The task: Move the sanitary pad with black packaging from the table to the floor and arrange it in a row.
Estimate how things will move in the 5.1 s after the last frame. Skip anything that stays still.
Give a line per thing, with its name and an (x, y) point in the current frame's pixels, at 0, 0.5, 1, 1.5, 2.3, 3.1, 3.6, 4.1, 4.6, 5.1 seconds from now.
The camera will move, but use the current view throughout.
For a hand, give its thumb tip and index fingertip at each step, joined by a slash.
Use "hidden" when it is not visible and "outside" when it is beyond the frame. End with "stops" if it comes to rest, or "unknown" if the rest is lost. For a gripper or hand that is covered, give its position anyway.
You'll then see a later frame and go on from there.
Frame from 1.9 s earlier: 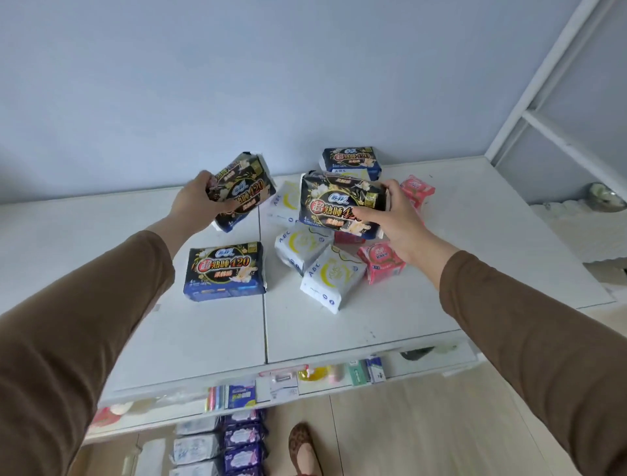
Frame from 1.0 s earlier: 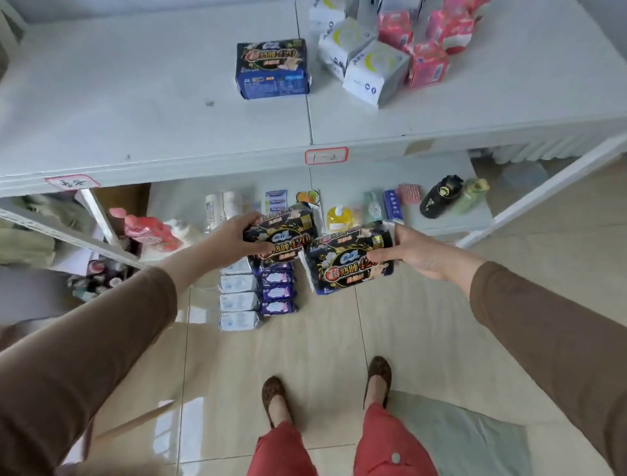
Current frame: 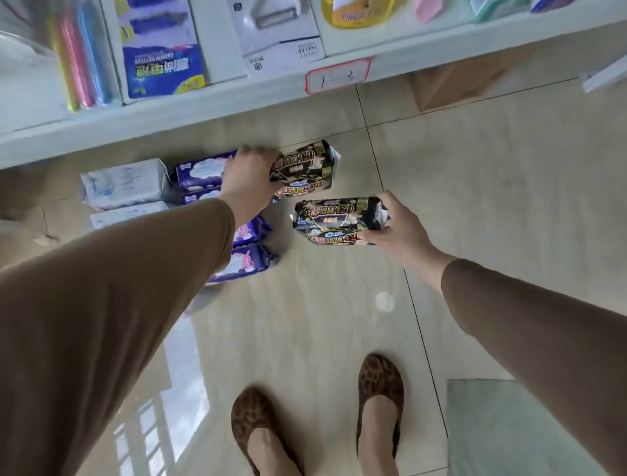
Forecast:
black sanitary pad pack: (302, 169) (296, 148) (290, 147) (295, 142) stops
black sanitary pad pack: (338, 221) (304, 185) (299, 178) stops
left hand: (281, 184)/(278, 165) (275, 164)/(276, 130) (252, 179)/(259, 146) (245, 235)/(239, 162) unknown
right hand: (362, 236)/(366, 210) (329, 198)/(327, 175) (329, 201)/(335, 163) (442, 230)/(441, 161) unknown

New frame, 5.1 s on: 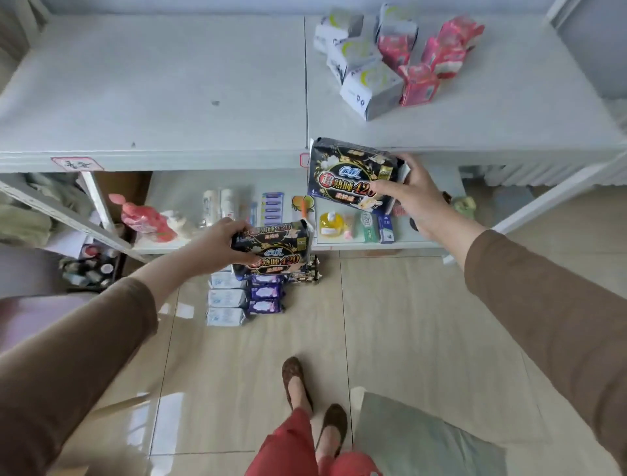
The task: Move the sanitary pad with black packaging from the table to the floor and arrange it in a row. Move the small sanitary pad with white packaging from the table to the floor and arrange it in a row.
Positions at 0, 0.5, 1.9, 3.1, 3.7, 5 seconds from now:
black sanitary pad pack: (272, 248) (284, 330) (304, 308) stops
black sanitary pad pack: (355, 177) (327, 297) (302, 290) stops
left hand: (259, 261)/(256, 236) (273, 338)/(274, 319) (295, 314)/(293, 301) (291, 265)/(287, 239) (356, 137)/(348, 108) (363, 74)/(346, 65)
right hand: (369, 188)/(381, 164) (340, 306)/(344, 291) (325, 299)/(325, 287) (347, 265)/(351, 245) (422, 128)/(427, 107) (378, 108)/(366, 76)

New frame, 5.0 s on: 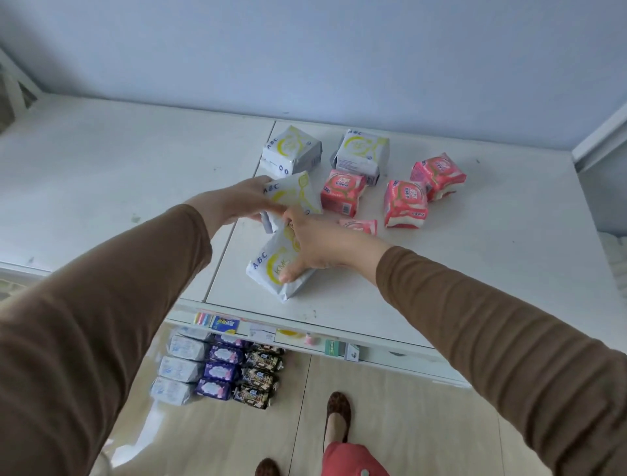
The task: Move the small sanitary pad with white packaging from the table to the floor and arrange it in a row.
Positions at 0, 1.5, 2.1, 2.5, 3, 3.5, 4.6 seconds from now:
small white ABC pad pack: (291, 197) (306, 403) (306, 357) stops
small white ABC pad pack: (279, 263) (332, 446) (313, 394) (310, 390) (297, 372) stops
left hand: (291, 218)/(284, 197) (304, 413)/(303, 385) (299, 363)/(303, 347) (295, 362)/(300, 343) (275, 388)/(281, 374) (275, 394)/(280, 378) (325, 380)/(327, 339)
right hand: (283, 280)/(289, 225) (332, 461)/(343, 435) (317, 406)/(322, 390) (315, 401)/(320, 385) (305, 383)/(308, 367) (310, 398)/(318, 379) (399, 410)/(401, 376)

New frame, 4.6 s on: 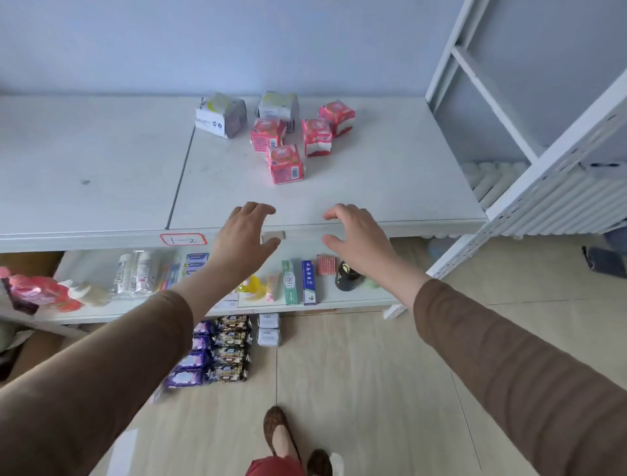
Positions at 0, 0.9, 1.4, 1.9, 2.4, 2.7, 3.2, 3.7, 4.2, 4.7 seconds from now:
small white ABC pad pack: (220, 115) (220, 115) (223, 118) (224, 105) (235, 148) (220, 216) (235, 364) (261, 376) (272, 356) (268, 352)
small white ABC pad pack: (278, 107) (278, 107) (275, 106) (276, 83) (302, 131) (307, 208) (303, 366) (286, 402) (278, 385) (276, 379)
left hand: (276, 237)/(272, 210) (232, 106)/(219, 89) (231, 113)/(212, 123) (230, 106)/(208, 103) (238, 157)/(216, 143) (217, 232)/(200, 199) (229, 385)/(226, 343) (256, 388)/(252, 366) (261, 364)/(265, 348) (257, 361)/(259, 344)
right hand: (328, 234)/(326, 217) (290, 94)/(298, 82) (273, 111)/(289, 111) (277, 89)/(298, 73) (307, 146)/(325, 124) (310, 221)/(334, 184) (309, 385)/(325, 349) (291, 417)/(299, 392) (285, 396)/(288, 380) (282, 391)/(285, 374)

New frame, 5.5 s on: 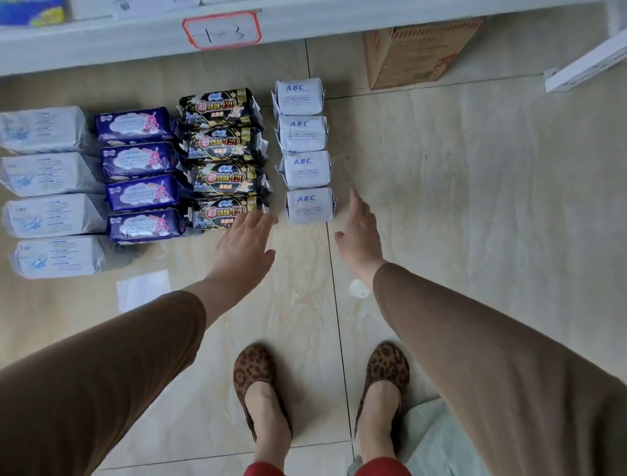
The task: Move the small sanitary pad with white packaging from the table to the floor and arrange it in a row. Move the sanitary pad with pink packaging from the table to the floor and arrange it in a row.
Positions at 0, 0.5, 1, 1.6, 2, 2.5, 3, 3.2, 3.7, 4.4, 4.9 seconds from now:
pink sanitary pad pack: hidden hidden hidden hidden hidden hidden hidden hidden hidden (370, 109) (359, 95)
pink sanitary pad pack: hidden hidden hidden hidden hidden hidden hidden hidden hidden (425, 147) (382, 150)
left hand: (272, 249)/(273, 218) (420, 247)/(390, 117) unknown
right hand: (342, 232)/(355, 191) outside unknown

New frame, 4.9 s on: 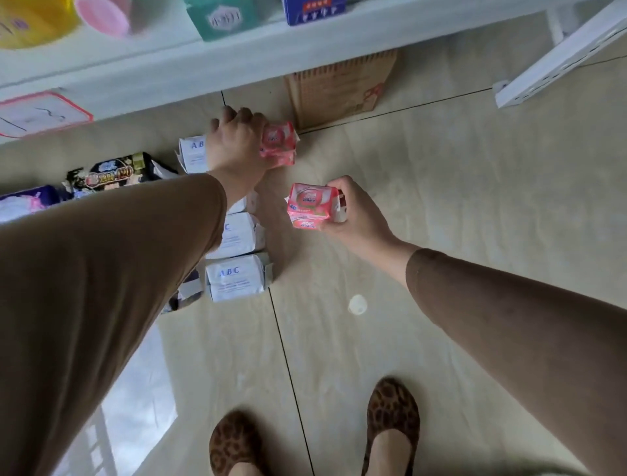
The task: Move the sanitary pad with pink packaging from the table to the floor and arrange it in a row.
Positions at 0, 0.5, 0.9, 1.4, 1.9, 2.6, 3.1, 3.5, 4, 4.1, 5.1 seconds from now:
pink sanitary pad pack: (312, 205) (296, 196) (278, 180) (284, 177) stops
left hand: (283, 159)/(258, 132) (256, 166)/(250, 127) (238, 207)/(236, 174) (228, 252)/(224, 217) unknown
right hand: (322, 224)/(329, 197) (310, 213)/(311, 184) (297, 191)/(287, 160) (324, 225)/(313, 196) unknown

